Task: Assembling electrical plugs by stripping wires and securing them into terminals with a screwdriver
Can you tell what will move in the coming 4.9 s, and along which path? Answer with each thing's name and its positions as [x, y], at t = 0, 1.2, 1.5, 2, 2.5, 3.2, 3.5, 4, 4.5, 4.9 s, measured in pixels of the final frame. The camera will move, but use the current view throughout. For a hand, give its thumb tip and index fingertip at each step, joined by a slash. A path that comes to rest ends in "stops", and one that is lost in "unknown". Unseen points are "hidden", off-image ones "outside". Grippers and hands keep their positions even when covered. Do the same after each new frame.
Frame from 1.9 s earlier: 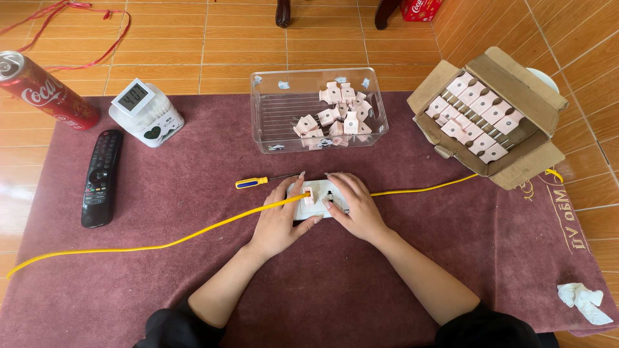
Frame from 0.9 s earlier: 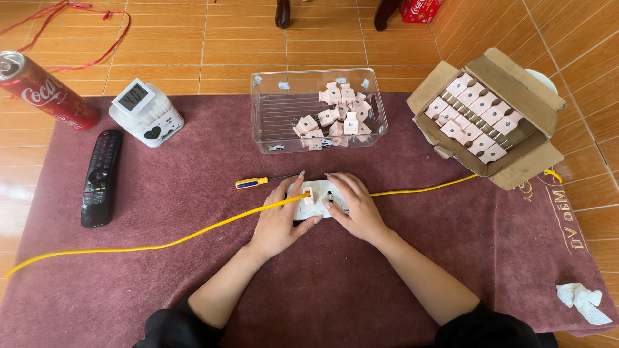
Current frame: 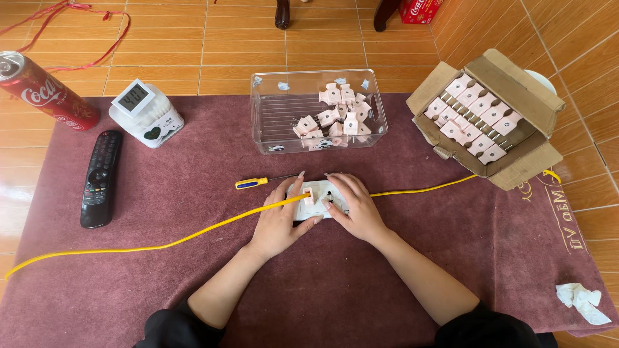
pink plug with yellow cord: [309, 196] [309, 196] [309, 196] [309, 196] [309, 196] [334, 182] [336, 194] stops
left hand: [319, 220]/[304, 175] [319, 219]/[303, 174] [319, 220]/[303, 175] [319, 220]/[306, 180] [320, 220]/[306, 180] [320, 221]/[306, 183] [320, 224]/[306, 183] [277, 179]/[265, 153] [285, 183]/[269, 155] [290, 169]/[293, 146]
right hand: [325, 203]/[327, 177] [326, 204]/[327, 177] [326, 204]/[327, 177] [326, 204]/[327, 177] [323, 205]/[327, 175] [324, 190]/[323, 175] [328, 199]/[329, 187] [361, 171]/[377, 139] [353, 178]/[367, 146] [348, 166]/[348, 138]

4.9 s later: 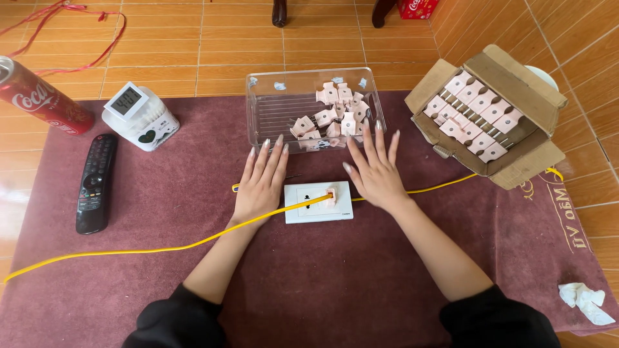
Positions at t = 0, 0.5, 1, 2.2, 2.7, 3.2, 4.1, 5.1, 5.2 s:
left hand: [287, 170]/[289, 147] [297, 150]/[298, 127] [297, 156]/[301, 136] [295, 163]/[303, 139] [294, 166]/[303, 141] [293, 168]/[302, 141] [296, 156]/[313, 139] [281, 179]/[288, 170] [281, 181]/[288, 173]
right hand: [346, 167]/[346, 138] [318, 156]/[305, 133] [308, 169]/[290, 153] [298, 172]/[272, 165] [288, 182]/[268, 160] [294, 172]/[274, 159] [341, 216]/[333, 175] [366, 178]/[360, 177] [368, 176]/[362, 178]

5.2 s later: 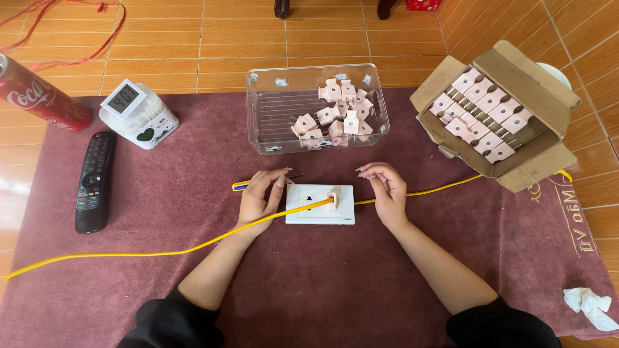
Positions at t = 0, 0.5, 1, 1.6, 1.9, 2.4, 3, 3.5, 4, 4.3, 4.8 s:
left hand: [280, 179]/[288, 171] [269, 178]/[263, 181] [268, 179]/[260, 180] [279, 183]/[280, 173] [293, 194]/[296, 175] [311, 227]/[307, 182] stops
right hand: [369, 174]/[363, 176] [361, 179]/[363, 182] [358, 178]/[362, 179] [360, 177]/[359, 173] [360, 179]/[354, 171] [329, 227]/[329, 180] [330, 226]/[327, 186] stops

